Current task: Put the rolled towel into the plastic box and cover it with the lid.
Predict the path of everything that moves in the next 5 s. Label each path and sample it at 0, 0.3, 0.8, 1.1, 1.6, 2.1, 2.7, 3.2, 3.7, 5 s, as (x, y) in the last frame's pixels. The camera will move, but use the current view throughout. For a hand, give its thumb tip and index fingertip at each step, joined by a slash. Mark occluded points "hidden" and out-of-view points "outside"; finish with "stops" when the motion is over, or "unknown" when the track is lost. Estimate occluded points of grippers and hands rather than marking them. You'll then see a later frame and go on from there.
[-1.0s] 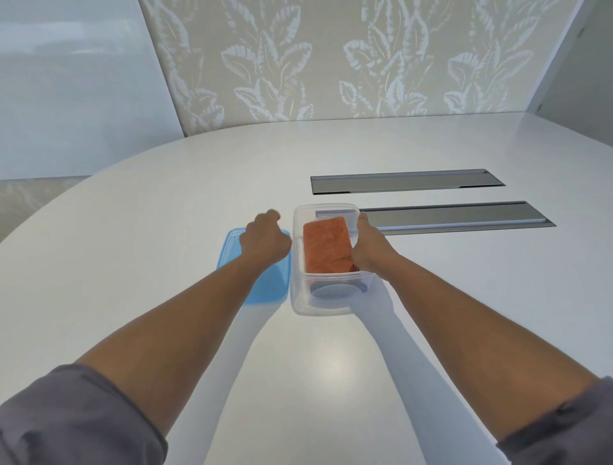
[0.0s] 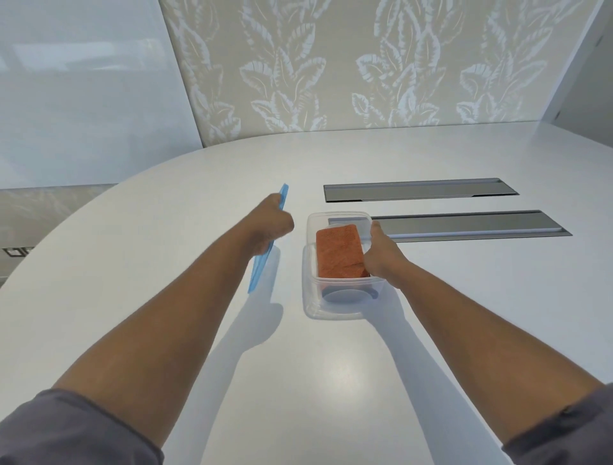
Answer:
blue plastic lid: (269, 239) (293, 207) (337, 217) (340, 239) (338, 248) (338, 249) stops
left hand: (283, 231)/(287, 212) (295, 198)/(293, 144) (320, 212)/(313, 190) (316, 226)/(323, 220) (312, 237)/(319, 227) (319, 229)/(315, 214) (309, 212)/(313, 217) (306, 218)/(304, 224) (318, 225)/(314, 228) (303, 249)/(316, 248)
right hand: (362, 256)/(378, 218) (359, 250)/(373, 224) (364, 214)/(364, 221) (358, 220)/(365, 219) (354, 234)/(365, 220) (346, 238)/(361, 219) (341, 232)/(358, 226) (340, 232)/(358, 226) (341, 231)/(358, 229) (370, 251)/(357, 254)

